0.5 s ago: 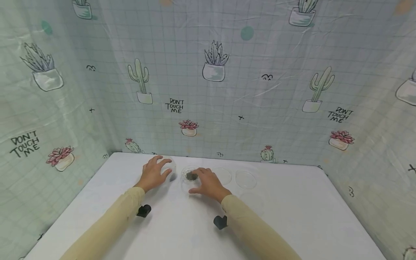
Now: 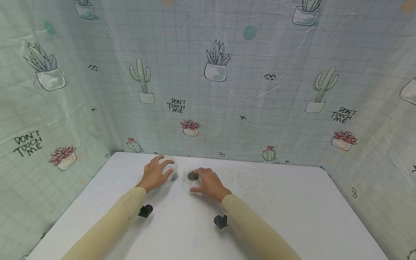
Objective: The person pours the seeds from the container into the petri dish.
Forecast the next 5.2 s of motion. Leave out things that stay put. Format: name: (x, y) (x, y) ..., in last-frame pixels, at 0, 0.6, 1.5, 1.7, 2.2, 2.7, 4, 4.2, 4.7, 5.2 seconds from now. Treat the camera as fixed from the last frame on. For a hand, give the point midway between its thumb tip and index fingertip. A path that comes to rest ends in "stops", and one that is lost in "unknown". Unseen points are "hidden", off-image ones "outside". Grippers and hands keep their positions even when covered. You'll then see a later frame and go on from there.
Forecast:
right hand: (190, 182) (191, 181) (190, 179) (190, 178) (189, 177) (189, 177) (209, 174) (212, 173) (222, 174) (226, 177)

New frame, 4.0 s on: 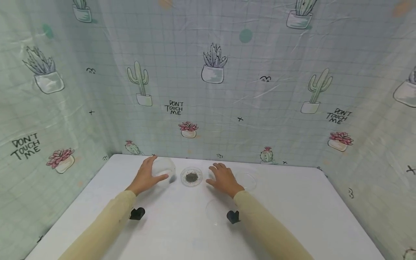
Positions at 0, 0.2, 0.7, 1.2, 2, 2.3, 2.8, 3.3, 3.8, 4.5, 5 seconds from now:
clear plastic seed container: (164, 170) (164, 170) (164, 170) (164, 170) (164, 170) (165, 170) (170, 167) (173, 165) (178, 163) (181, 163) (184, 163)
left hand: (160, 166) (159, 166) (157, 167) (157, 169) (158, 169) (159, 169) (164, 166) (167, 163) (171, 163) (175, 162) (178, 162)
right hand: (207, 175) (210, 175) (220, 175) (224, 179) (221, 178) stops

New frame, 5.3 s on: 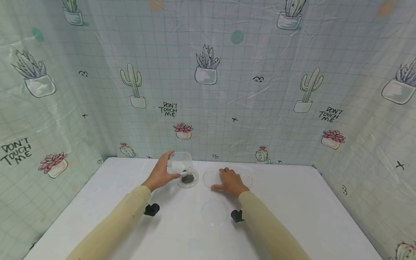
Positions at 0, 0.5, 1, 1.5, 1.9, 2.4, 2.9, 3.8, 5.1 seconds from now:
clear plastic seed container: (180, 164) (183, 164) (186, 166) (192, 167) (196, 167) (201, 167) (204, 167) (208, 166) (209, 168)
left hand: (175, 164) (179, 163) (182, 164) (189, 165) (193, 165) (198, 165) (202, 165) (207, 165) (209, 166)

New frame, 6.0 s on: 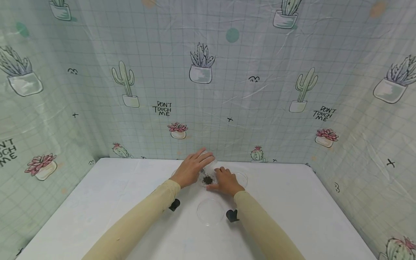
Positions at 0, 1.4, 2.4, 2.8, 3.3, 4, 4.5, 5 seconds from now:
clear plastic seed container: (205, 167) (202, 164) (184, 158) (177, 159) (169, 161) (161, 164) (157, 168) (155, 173)
left hand: (205, 165) (197, 163) (180, 158) (172, 159) (164, 161) (156, 164) (151, 167) (148, 172)

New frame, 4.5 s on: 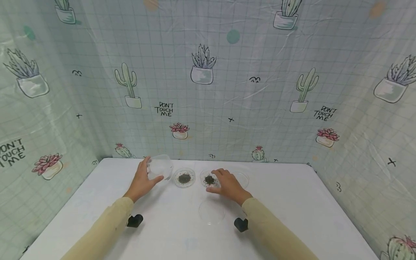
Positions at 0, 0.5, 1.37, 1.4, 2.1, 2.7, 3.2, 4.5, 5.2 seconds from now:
left hand: (153, 167) (151, 172) (156, 169) (156, 169) (166, 167) (172, 167) (179, 170) (188, 178) (189, 180)

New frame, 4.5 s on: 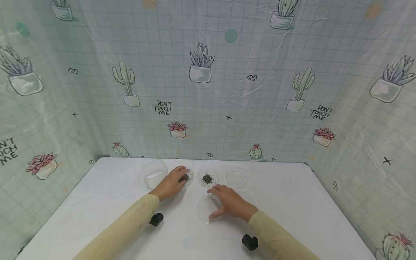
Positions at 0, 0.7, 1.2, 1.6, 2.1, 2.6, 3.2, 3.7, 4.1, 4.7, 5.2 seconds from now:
clear petri dish lid: (210, 210) (210, 210) (208, 208) (208, 204) (209, 201) (211, 195) (210, 191) (209, 187) (209, 185) (208, 181) (208, 178)
right hand: (207, 205) (206, 213) (206, 209) (206, 205) (207, 200) (207, 194) (207, 190) (206, 188) (205, 185) (205, 182) (205, 180)

